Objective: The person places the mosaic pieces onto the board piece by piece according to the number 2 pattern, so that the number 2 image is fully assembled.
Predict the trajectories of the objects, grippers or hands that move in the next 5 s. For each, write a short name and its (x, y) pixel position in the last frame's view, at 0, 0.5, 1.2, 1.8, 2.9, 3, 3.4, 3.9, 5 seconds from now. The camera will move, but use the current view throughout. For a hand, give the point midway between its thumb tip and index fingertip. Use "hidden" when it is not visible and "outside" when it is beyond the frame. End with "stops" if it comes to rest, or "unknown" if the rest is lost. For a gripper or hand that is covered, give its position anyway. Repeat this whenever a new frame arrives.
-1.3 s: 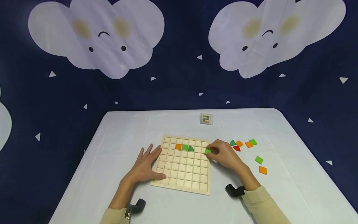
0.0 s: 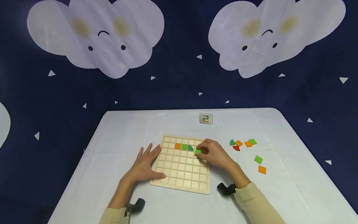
light green square tile: (198, 152) (194, 153) (190, 154) stops
right hand: (197, 152) (193, 153) (189, 155) (190, 155) (214, 145) (217, 145) (227, 143) (231, 143) (231, 145)

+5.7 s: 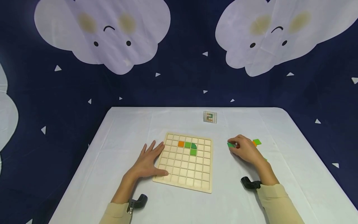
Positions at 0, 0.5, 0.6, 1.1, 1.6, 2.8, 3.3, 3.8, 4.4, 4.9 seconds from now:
dark green quarter-circle tile: (230, 145) (228, 147) (229, 147) (229, 147) (226, 148) (218, 151) (209, 152) (202, 155) (196, 155) (192, 157)
right hand: (230, 145) (228, 145) (230, 144) (230, 146) (228, 148) (217, 152) (208, 153) (201, 157) (195, 158) (192, 159)

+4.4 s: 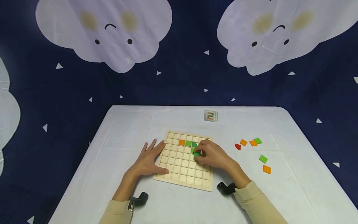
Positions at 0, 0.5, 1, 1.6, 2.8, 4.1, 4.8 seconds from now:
right hand: (195, 157) (192, 158) (195, 157) (206, 154) (234, 147) (260, 140) (260, 141)

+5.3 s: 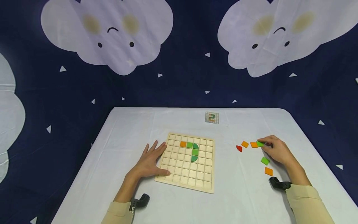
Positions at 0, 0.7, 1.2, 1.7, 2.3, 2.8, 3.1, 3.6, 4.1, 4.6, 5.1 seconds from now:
light green square tile: (260, 144) (260, 143) (253, 143) (246, 143) (238, 143) (231, 145) (226, 146) (220, 147) (210, 149) (205, 150) (198, 152)
right hand: (261, 144) (261, 144) (255, 144) (247, 143) (240, 143) (231, 145) (226, 146) (220, 148) (211, 150) (205, 151) (199, 152)

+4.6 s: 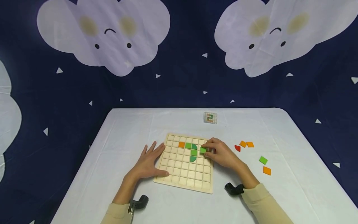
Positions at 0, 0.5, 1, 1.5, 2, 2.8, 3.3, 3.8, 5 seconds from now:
light green square tile: (203, 151) (197, 152) (191, 154) (187, 158) stops
right hand: (203, 151) (197, 152) (191, 155) (187, 159) (186, 160) (190, 157) (202, 150) (213, 149) (239, 148)

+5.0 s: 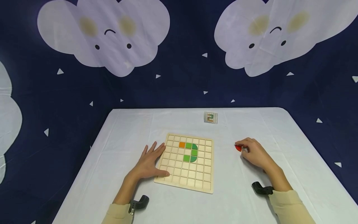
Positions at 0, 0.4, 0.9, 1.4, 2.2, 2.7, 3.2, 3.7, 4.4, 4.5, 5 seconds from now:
red quarter-circle tile: (238, 148) (237, 150) (235, 149) (231, 149) (217, 149) (208, 150) (199, 151) (189, 153) (181, 155) stops
right hand: (240, 147) (236, 150) (234, 149) (230, 150) (216, 150) (207, 151) (198, 152) (188, 155) (179, 157) stops

